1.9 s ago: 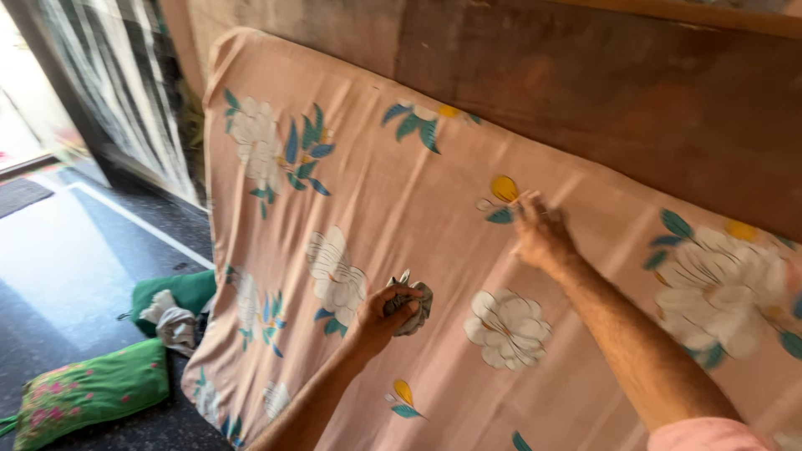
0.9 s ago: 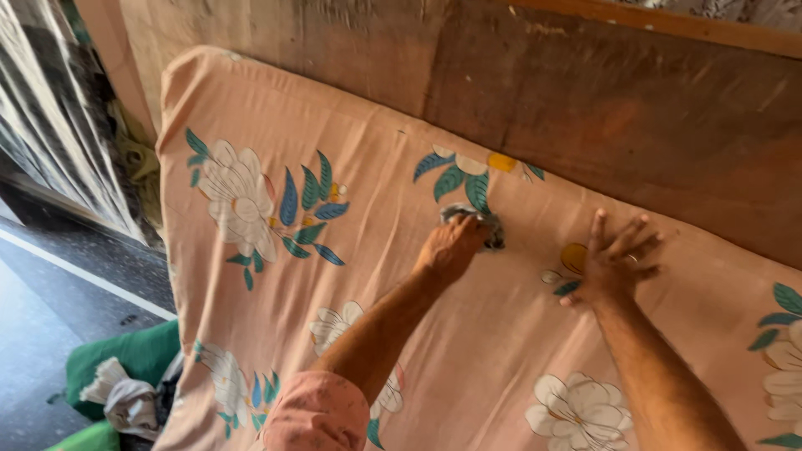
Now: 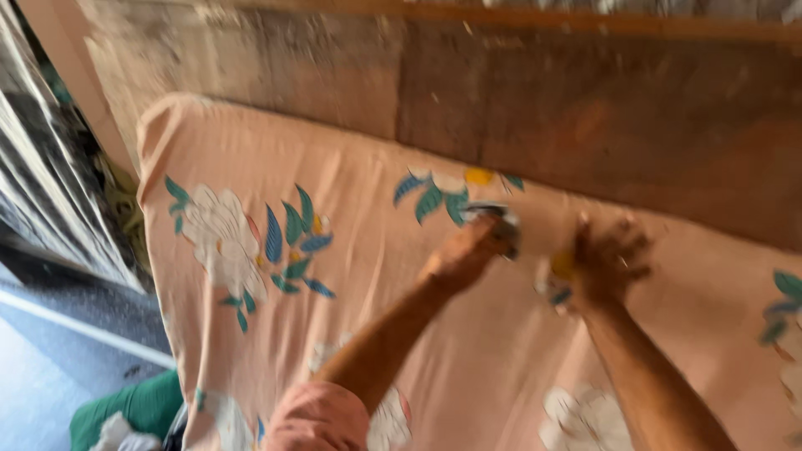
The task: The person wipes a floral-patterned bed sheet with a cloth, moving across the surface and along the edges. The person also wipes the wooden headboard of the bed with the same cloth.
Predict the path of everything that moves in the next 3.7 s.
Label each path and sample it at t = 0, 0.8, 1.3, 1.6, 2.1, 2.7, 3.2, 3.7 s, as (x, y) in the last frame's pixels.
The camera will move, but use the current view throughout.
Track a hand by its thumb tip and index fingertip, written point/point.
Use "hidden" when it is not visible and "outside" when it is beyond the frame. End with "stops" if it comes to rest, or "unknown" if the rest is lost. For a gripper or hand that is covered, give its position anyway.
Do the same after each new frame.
crumpled grey cloth: (494, 225) (396, 173) (388, 175) (367, 177) (211, 108) (313, 155) (180, 191) (292, 247)
left hand: (502, 248)/(513, 244) (398, 206)/(406, 172) (388, 208)/(398, 173) (357, 199)/(378, 176) (210, 133)/(198, 129) (312, 179)/(322, 173) (187, 208)/(191, 197) (275, 266)/(284, 255)
right hand: (558, 305)/(585, 216) (578, 326)/(607, 246) (431, 254)/(457, 164) (428, 255)/(451, 161) (427, 253)/(450, 161) (423, 250)/(449, 159) (425, 258)/(454, 168) (414, 257)/(448, 168)

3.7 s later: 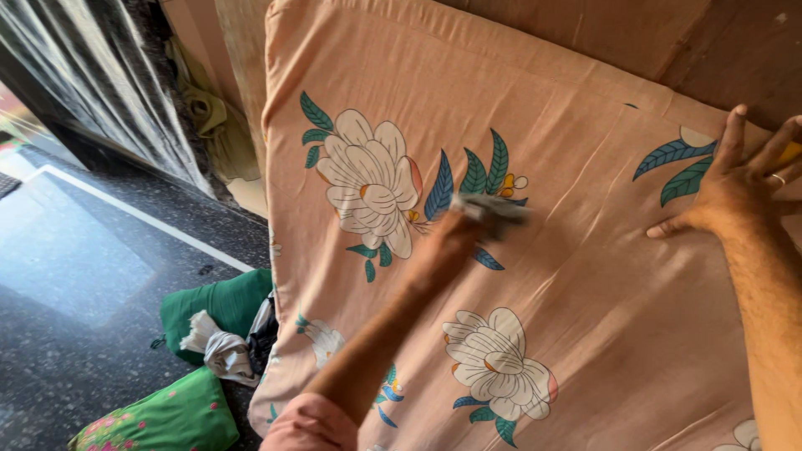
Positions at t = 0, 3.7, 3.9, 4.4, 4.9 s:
crumpled grey cloth: (491, 213) (373, 205) (395, 234) (414, 202) (469, 228)
left hand: (469, 236)/(480, 223) (392, 219)/(366, 203) (397, 255)/(383, 231) (432, 224)/(408, 197) (455, 227)/(465, 216)
right hand: (650, 232)/(747, 113) (672, 225)/(756, 102) (669, 226)/(766, 102) (664, 234)/(759, 109) (670, 238)/(767, 114)

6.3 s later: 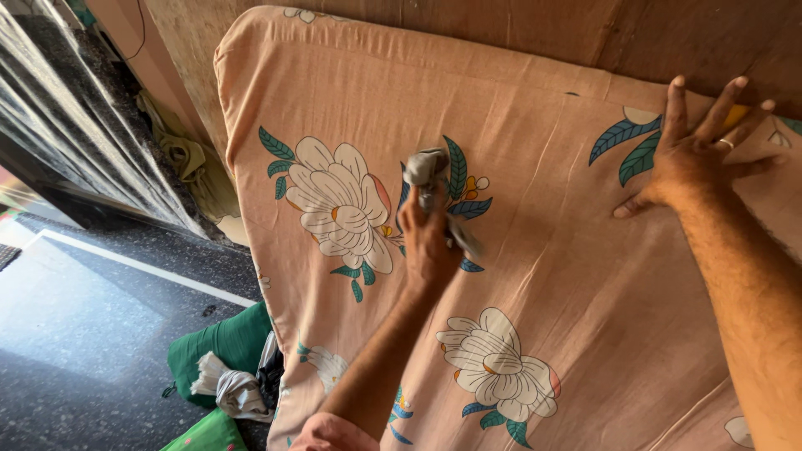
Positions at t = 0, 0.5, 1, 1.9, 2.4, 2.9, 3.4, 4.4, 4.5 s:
crumpled grey cloth: (430, 182) (433, 178) (494, 102) (536, 54) (536, 53) (522, 38) (516, 44) (527, 57) (526, 58)
left hand: (450, 232)/(441, 184) (439, 199)/(409, 144) (484, 123)/(495, 75) (545, 105)/(543, 61) (542, 106)/(544, 56) (524, 89)/(527, 47) (519, 91)/(522, 51) (538, 106)/(537, 64) (538, 107)/(539, 65)
right hand: (616, 210)/(683, 79) (614, 207)/(679, 75) (617, 210)/(683, 80) (622, 216)/(679, 89) (622, 214)/(684, 88) (616, 206)/(677, 76) (611, 206)/(666, 80) (611, 213)/(668, 88) (611, 213)/(668, 88)

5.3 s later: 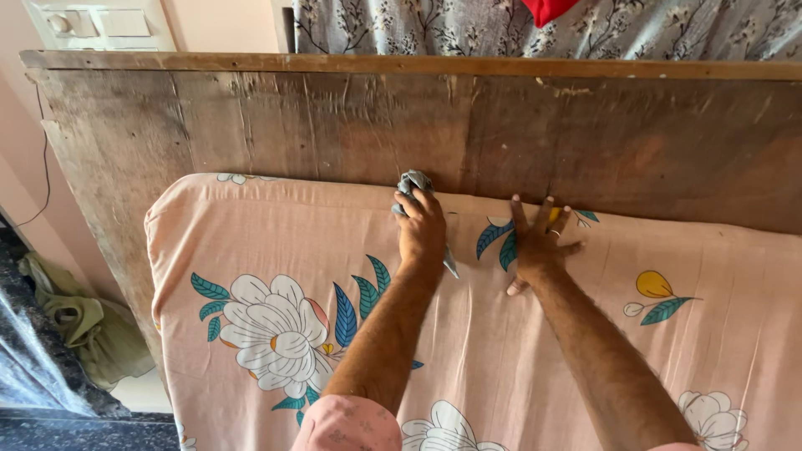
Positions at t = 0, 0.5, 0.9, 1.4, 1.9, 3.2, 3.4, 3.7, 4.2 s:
crumpled grey cloth: (414, 188) (413, 190) (421, 194) (339, 239) (325, 193) (457, 211) (454, 212) (456, 217) (465, 213)
left hand: (431, 235)/(422, 191) (429, 226)/(421, 192) (433, 224)/(427, 197) (325, 246)/(324, 220) (274, 321)/(267, 265) (290, 289)/(293, 247) stops
right hand: (511, 295)/(516, 197) (508, 296)/(515, 198) (519, 287)/(532, 205) (361, 247)/(350, 225) (341, 192)/(338, 168) (468, 223)/(464, 205) (465, 221)/(461, 206) (467, 224)/(463, 208) (473, 226)/(471, 205)

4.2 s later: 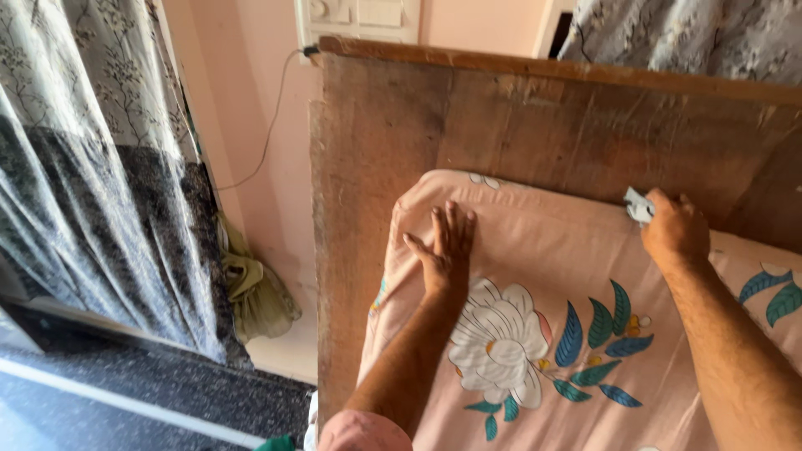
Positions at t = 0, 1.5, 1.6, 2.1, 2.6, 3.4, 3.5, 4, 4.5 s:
crumpled grey cloth: (639, 207) (418, 160) (440, 144) (445, 147) (449, 135) (442, 101) (439, 127) (378, 273) (355, 254)
left hand: (458, 253)/(472, 212) (466, 292)/(482, 244) (463, 287)/(481, 241) (453, 275)/(465, 244) (438, 163)/(455, 116) (428, 108)/(458, 76) (430, 135)/(454, 107) (373, 291)/(390, 274) (359, 290)/(365, 264)
right hand: (647, 221)/(649, 200) (428, 167)/(424, 150) (443, 159)/(450, 136) (448, 156)/(463, 138) (448, 152)/(461, 133) (461, 148)/(467, 126) (457, 154)/(463, 132) (454, 188)/(448, 168) (452, 200)/(451, 174)

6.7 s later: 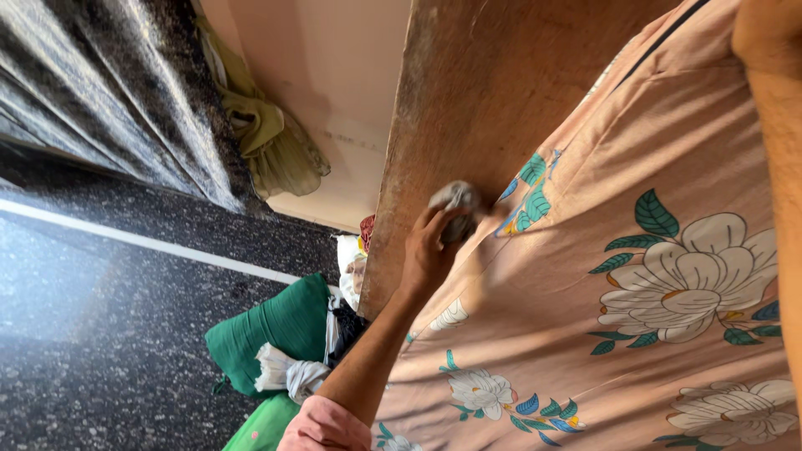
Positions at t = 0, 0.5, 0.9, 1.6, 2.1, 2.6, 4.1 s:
crumpled grey cloth: (457, 208) (429, 271) (413, 282) (493, 229) (417, 283) (420, 268) (440, 229)
left hand: (455, 236)/(455, 220) (431, 287)/(431, 276) (412, 279)/(410, 272) (489, 250)/(491, 230) (429, 298)/(418, 291) (428, 260)/(418, 261) (446, 228)/(430, 217)
right hand: (772, 7)/outside (771, 5)/(738, 2) (767, 4)/(735, 4) outside/(734, 5) outside/(729, 2) outside/(727, 5) (728, 23)/(698, 18)

